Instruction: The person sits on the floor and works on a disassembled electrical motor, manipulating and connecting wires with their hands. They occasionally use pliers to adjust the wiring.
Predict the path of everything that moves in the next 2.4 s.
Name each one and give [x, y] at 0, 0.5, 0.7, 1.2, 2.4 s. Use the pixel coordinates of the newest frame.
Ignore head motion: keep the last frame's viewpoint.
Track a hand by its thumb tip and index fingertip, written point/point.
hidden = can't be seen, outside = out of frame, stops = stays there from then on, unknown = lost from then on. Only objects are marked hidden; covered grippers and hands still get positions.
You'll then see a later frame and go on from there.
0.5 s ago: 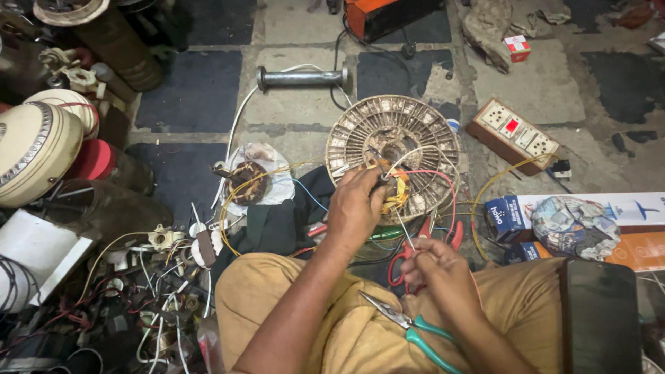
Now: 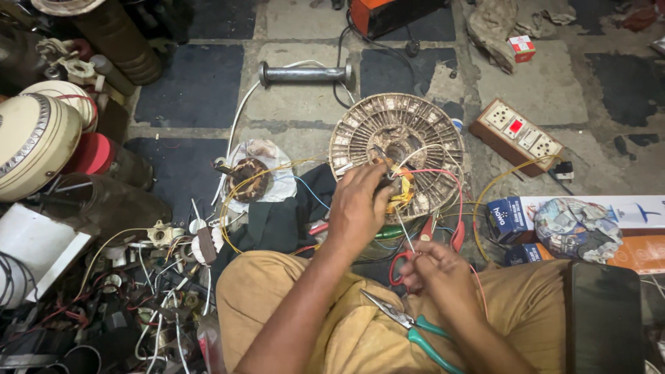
left hand: [387, 192]/[385, 165] [393, 213]/[371, 172] [392, 215]/[371, 171] [392, 217]/[371, 172] [381, 220]/[367, 185]

